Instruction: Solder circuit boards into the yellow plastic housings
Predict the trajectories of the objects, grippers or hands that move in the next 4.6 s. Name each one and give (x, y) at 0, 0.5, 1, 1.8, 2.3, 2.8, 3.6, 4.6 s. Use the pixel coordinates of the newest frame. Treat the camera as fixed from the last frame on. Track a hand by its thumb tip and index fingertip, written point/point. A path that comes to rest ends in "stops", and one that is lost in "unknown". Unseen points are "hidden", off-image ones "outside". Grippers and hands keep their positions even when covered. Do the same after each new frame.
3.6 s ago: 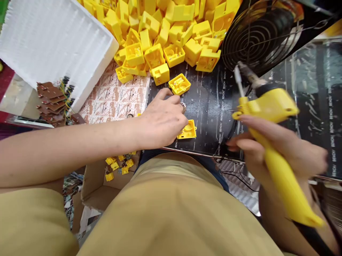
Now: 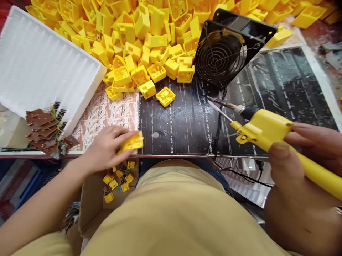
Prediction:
yellow soldering gun: hidden hidden (217, 101) (192, 113) (194, 119) (199, 114) (209, 106) (191, 114)
yellow plastic housing: (166, 97) (166, 97) (164, 116) (174, 134) (175, 140) (180, 136) (187, 128) (180, 136)
yellow plastic housing: (148, 89) (148, 89) (159, 95) stops
yellow plastic housing: hidden hidden (144, 97) (142, 105) (145, 107) stops
yellow plastic housing: hidden hidden hidden (146, 116) (136, 118) (132, 116) stops
yellow plastic housing: hidden hidden hidden (147, 132) (147, 130) (143, 132) hidden (167, 135)
left hand: (131, 149)/(135, 134) (155, 116)/(154, 92) (169, 116)/(166, 105) (150, 137)/(156, 121) (150, 132)/(146, 123) (144, 141)/(139, 126) (167, 124)/(165, 122) (157, 141)/(166, 129)

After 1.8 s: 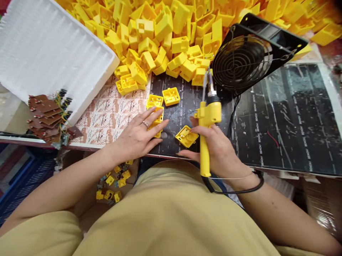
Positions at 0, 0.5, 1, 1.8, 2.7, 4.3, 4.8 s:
yellow soldering gun: (208, 117) (211, 124) (217, 120) (228, 113) (207, 118) hidden (203, 115)
yellow plastic housing: (186, 137) (188, 143) (193, 139) (202, 133) (193, 139) hidden (188, 139)
yellow plastic housing: (158, 115) (147, 116) (143, 113) stops
yellow plastic housing: (156, 131) (156, 129) (152, 130) hidden (177, 136) (176, 140) (176, 140)
bunch of wired brown circuit boards: (43, 107) (43, 107) (43, 107) (43, 107) (43, 107) (44, 99) (45, 90)
left hand: (159, 136)/(167, 121) (160, 131)/(156, 122) (152, 140)/(149, 124) (177, 125)/(175, 123) (167, 142)/(177, 130) (60, 100)/(51, 91) outside/(45, 58)
right hand: (183, 148)/(190, 132) (188, 149)/(188, 140) unknown

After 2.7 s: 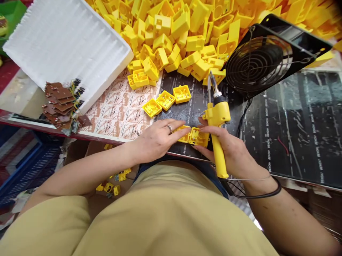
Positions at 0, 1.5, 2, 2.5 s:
bunch of wired brown circuit boards: (58, 93) (57, 86) (59, 78) (102, 85)
left hand: (173, 138)/(184, 128) (74, 89)/(66, 80) (26, 41)/(64, 48) (111, 64)/(117, 59)

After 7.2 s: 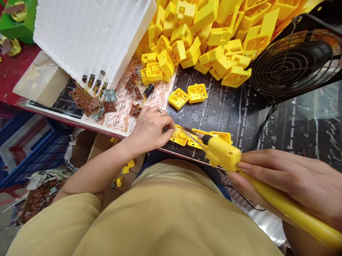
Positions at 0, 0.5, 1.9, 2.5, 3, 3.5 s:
yellow soldering gun: (226, 155) hidden (239, 91) (208, 87) (227, 110) (251, 139)
yellow plastic housing: (197, 93) (197, 93) (212, 119) (205, 119) (213, 118) (213, 118)
small green circuit board: (165, 129) (160, 139) stops
small green circuit board: hidden hidden hidden (132, 30) (142, 65) (150, 94)
left hand: (172, 127)/(170, 130) (176, 119)/(173, 116) (147, 106)/(149, 104) outside (184, 101)/(176, 101) (180, 114)/(181, 115)

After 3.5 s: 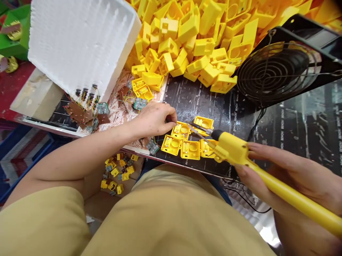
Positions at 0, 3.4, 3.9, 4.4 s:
yellow soldering gun: (234, 150) hidden hidden (258, 122)
left hand: (171, 123)/(173, 124) (170, 129)/(168, 132) (169, 128)/(168, 132) (176, 117)/(175, 118)

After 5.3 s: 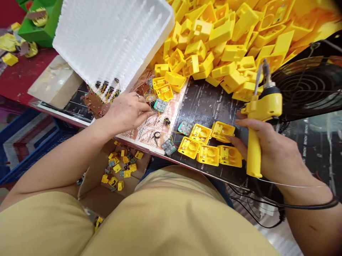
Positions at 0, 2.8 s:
yellow soldering gun: (261, 112) (283, 168)
yellow plastic housing: (223, 132) (215, 133)
left hand: (154, 113)/(148, 114) (213, 122)/(209, 124)
right hand: (229, 137)/(236, 123) (276, 179)/(298, 184)

